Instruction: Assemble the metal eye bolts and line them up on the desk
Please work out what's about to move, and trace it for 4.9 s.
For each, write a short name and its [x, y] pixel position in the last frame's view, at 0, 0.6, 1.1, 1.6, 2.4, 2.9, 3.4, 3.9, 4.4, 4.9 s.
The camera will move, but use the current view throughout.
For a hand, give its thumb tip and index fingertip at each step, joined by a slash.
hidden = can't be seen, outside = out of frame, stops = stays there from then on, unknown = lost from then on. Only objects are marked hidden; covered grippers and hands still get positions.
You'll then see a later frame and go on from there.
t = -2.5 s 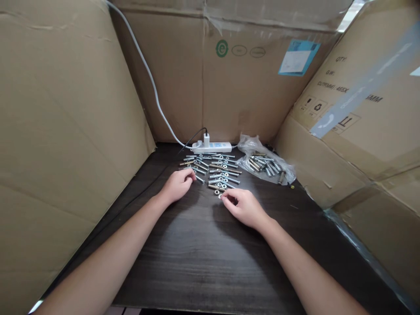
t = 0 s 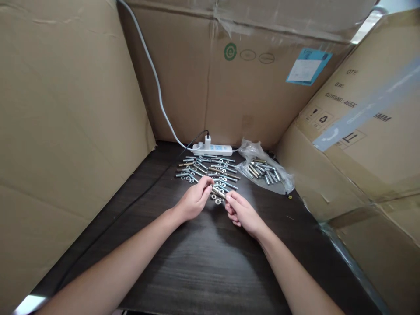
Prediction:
brass-tinted metal bolt: [219, 192] [224, 196] [224, 200] [224, 198] [227, 204] [224, 201] [224, 201] [227, 205] stops
metal hex nut: [213, 188] [221, 194] hidden hidden hidden hidden hidden hidden hidden hidden
left hand: [212, 188]/[214, 187] [219, 199]/[222, 194] [220, 199]/[214, 208] [219, 201]/[221, 200] [220, 197]/[211, 208] [221, 203]/[214, 211] [220, 197]/[215, 207] [223, 199]/[217, 207] [223, 201]/[219, 205] [218, 204]/[216, 203]
right hand: [226, 196]/[229, 203] [227, 196]/[234, 210] [221, 204]/[234, 215] [222, 202]/[234, 214] [220, 205]/[231, 216] [223, 206]/[227, 215] [223, 204]/[226, 212] [221, 206]/[221, 211] [219, 207]/[221, 212] [224, 206]/[226, 211]

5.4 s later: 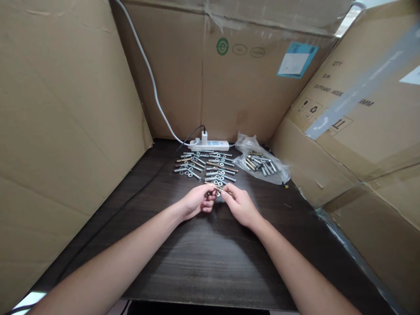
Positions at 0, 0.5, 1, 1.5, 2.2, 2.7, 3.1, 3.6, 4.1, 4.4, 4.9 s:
brass-tinted metal bolt: [221, 190] [224, 192] [224, 190] [227, 192] [228, 198] [225, 199] [224, 196] [224, 194] [228, 200] [228, 199] [226, 197]
brass-tinted metal sleeve: hidden hidden hidden [211, 180] [208, 195] [207, 192] [207, 192] [210, 192] [205, 192] [205, 192] hidden
left hand: [216, 190]/[214, 193] [216, 186]/[212, 192] [215, 184]/[210, 191] [210, 177]/[207, 189] [209, 198]/[206, 197] [208, 195]/[207, 193] [210, 194]/[208, 192] [212, 194]/[212, 193] [216, 212]/[218, 213] [215, 209]/[221, 207] [215, 204]/[214, 199]
right hand: [223, 194]/[225, 199] [220, 194]/[218, 196] [224, 193]/[223, 192] [235, 189]/[233, 190] [231, 200]/[229, 201] [228, 200]/[229, 202] [228, 198]/[228, 199] [228, 196]/[227, 196] [230, 189]/[230, 191] [231, 190]/[230, 193] [233, 192]/[233, 196]

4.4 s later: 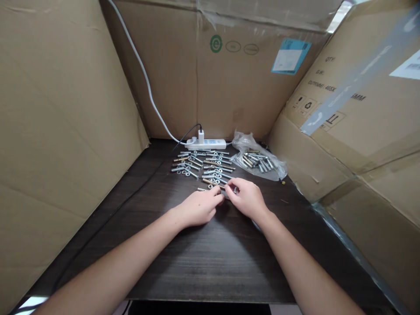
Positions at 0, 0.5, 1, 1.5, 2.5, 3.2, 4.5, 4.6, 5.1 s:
silver metal bolt: hidden hidden hidden hidden [267, 170] [275, 169] [222, 179] [223, 181] [220, 189]
left hand: [213, 207]/[219, 205] [213, 202]/[212, 197] [211, 201]/[207, 197] [215, 197]/[207, 196] [208, 194]/[209, 199] [208, 194]/[210, 200] [212, 187]/[215, 181] [212, 188]/[215, 184] [216, 192]/[221, 188]
right hand: [228, 188]/[228, 191] [231, 190]/[230, 194] [232, 190]/[230, 193] [233, 198]/[233, 199] [264, 172]/[261, 174] [273, 170]/[273, 167] [232, 177]/[231, 177] [231, 180]/[230, 181] [222, 192]/[221, 198]

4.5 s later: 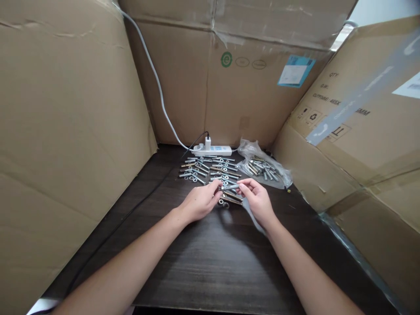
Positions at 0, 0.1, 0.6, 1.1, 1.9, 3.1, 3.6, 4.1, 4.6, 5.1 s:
silver metal bolt: [230, 186] [231, 188] [228, 195] [228, 198] [233, 200] [234, 200] [235, 199] [234, 202] [236, 199] [236, 199]
left hand: [221, 194]/[223, 187] [221, 195]/[224, 191] [225, 199]/[229, 195] [225, 197]/[220, 205] [225, 197]/[228, 199] [228, 198]/[226, 203] [227, 200]/[229, 199] [226, 196]/[223, 203] [226, 201]/[229, 201] [225, 196]/[229, 197]
right hand: [241, 184]/[239, 184] [240, 187]/[238, 188] [231, 199]/[229, 205] [228, 202]/[225, 208] [228, 203]/[226, 203] [229, 203]/[229, 201] stops

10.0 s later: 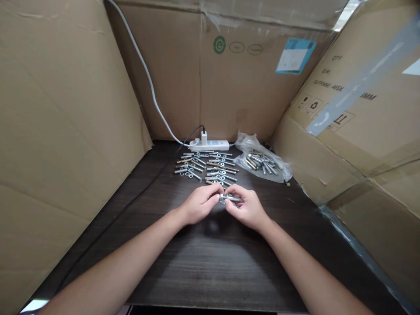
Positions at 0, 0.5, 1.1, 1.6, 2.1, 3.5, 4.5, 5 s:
left hand: [220, 197]/[223, 201] [221, 195]/[224, 194] [220, 198]/[223, 203] [224, 197]/[220, 204] [222, 187]/[218, 197] [220, 190]/[220, 200] [225, 190]/[220, 197] [229, 195]/[226, 201]
right hand: [226, 203]/[225, 199] [227, 202]/[226, 199] [225, 205]/[224, 201] [226, 202]/[227, 201] [227, 198]/[227, 195] [224, 198]/[218, 191] [224, 200]/[224, 200] [225, 202]/[226, 197]

